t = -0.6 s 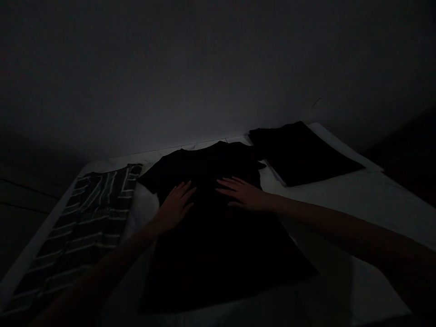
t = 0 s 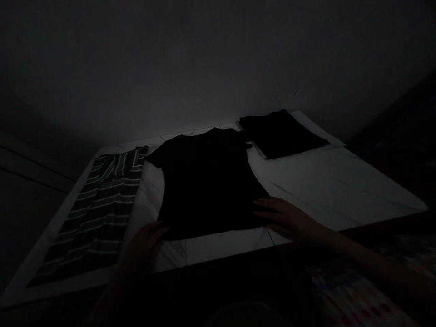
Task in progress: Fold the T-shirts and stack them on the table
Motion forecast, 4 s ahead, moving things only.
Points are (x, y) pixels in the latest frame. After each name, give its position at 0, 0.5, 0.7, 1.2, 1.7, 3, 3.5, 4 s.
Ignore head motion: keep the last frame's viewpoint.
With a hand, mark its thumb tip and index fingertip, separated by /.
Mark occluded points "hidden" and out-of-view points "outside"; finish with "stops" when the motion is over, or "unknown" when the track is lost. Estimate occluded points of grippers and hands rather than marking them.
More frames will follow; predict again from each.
left hand: (161, 239)/(168, 227) (175, 234)/(171, 225) (194, 233)/(186, 218) (163, 230)/(168, 218) (147, 236)/(157, 220) unknown
right hand: (268, 222)/(255, 214) (276, 209)/(267, 203) (271, 208)/(267, 206) (273, 211)/(269, 206) (285, 208)/(276, 199) (228, 167)/(233, 154) (229, 132)/(231, 130) (216, 138)/(220, 132)

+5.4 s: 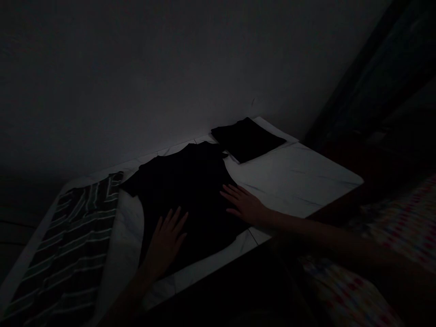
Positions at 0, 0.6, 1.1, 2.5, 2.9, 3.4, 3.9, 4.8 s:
black T-shirt: (191, 198) (191, 200) (193, 206) (187, 198) (186, 197) (187, 207) (188, 201) (189, 202)
left hand: (184, 230)/(187, 212) (177, 243)/(179, 223) (180, 197)/(175, 186) (199, 158)/(199, 154) (222, 156)/(213, 149) (220, 158)/(217, 151) (211, 238)/(211, 223) (215, 253)/(218, 228)
right hand: (225, 209)/(220, 191) (262, 207)/(257, 199) (211, 194)/(205, 180) (217, 143)/(216, 143) (215, 140)/(215, 140) (212, 148)/(211, 143) (239, 216)/(231, 208) (230, 207)/(231, 211)

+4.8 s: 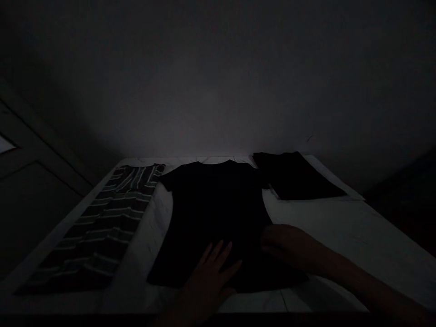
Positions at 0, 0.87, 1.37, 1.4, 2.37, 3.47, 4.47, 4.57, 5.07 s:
black T-shirt: (218, 218) (216, 216) (225, 225) (226, 225) (225, 216) (223, 217) (222, 216) stops
left hand: (230, 288)/(242, 261) (172, 233)/(171, 234) (192, 261)/(204, 250) (195, 262)/(206, 251) (196, 172)/(198, 168) (205, 175)/(204, 169) stops
right hand: (263, 244)/(262, 249) (175, 176)/(169, 174) (206, 161)/(207, 161) (206, 162)/(208, 161) (222, 169)/(219, 173) (215, 174)/(219, 170) (219, 169)/(219, 168) (222, 171)/(221, 169) (209, 188)/(209, 183)

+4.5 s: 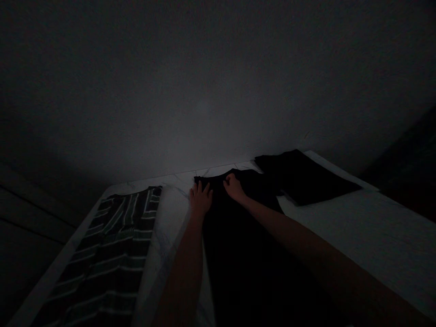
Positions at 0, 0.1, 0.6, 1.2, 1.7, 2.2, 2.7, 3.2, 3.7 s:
black T-shirt: (249, 245) (249, 246) (250, 249) (255, 251) (255, 251) (267, 252) (267, 250) (266, 251) (253, 241)
left hand: (212, 191)/(208, 184) (212, 191)/(208, 183) (212, 191)/(208, 184) (212, 189)/(210, 181) (212, 189)/(209, 183) (224, 270)/(221, 253) outside/(228, 313) (226, 325)/(224, 317) (224, 250)/(224, 226)
right hand: (225, 182)/(224, 180) (229, 184)/(227, 180) (219, 207)/(219, 200) (216, 243)/(206, 229) (230, 309)/(214, 270) (239, 300)/(228, 287) (243, 304)/(235, 297) (225, 299)/(215, 263) (256, 278)/(241, 249)

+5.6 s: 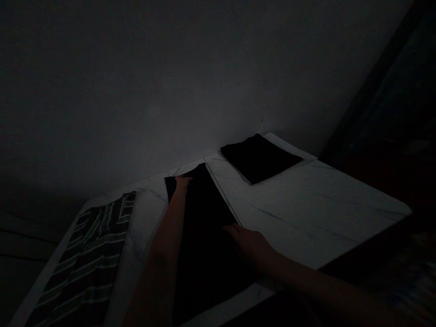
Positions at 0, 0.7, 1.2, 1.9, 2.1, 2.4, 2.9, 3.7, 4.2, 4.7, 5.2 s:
black T-shirt: (202, 232) (202, 224) (201, 228) (206, 227) (203, 221) (203, 221) (205, 231) (202, 234) (200, 229) (210, 270) (206, 240)
left hand: (188, 172)/(185, 173) (225, 250)/(235, 245) (224, 269)/(234, 266) (183, 182)/(180, 182) (183, 183)/(181, 184) (178, 185)/(177, 185) unknown
right hand: (237, 244)/(223, 230) (246, 270)/(234, 263) (240, 263)/(225, 238) (201, 174)/(200, 172) (200, 173)/(201, 167) (199, 175)/(200, 169) (196, 180)/(199, 171) (267, 274)/(246, 273) (244, 259)/(230, 259) (280, 317)/(264, 322) (214, 197)/(215, 194)

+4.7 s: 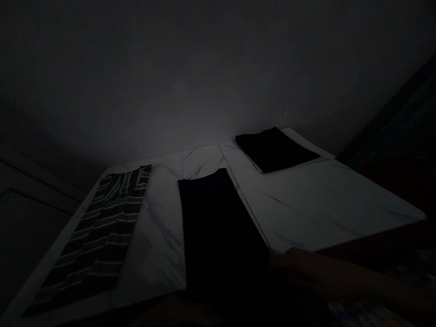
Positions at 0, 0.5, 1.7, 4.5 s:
black T-shirt: (218, 232) (214, 214) (212, 215) (254, 149)
left hand: (192, 321)/(208, 321) (182, 188)/(183, 187) (188, 214)/(182, 202) (131, 218)/(126, 212)
right hand: (278, 271)/(263, 274) (225, 178)/(225, 176) (228, 203)/(226, 190) unknown

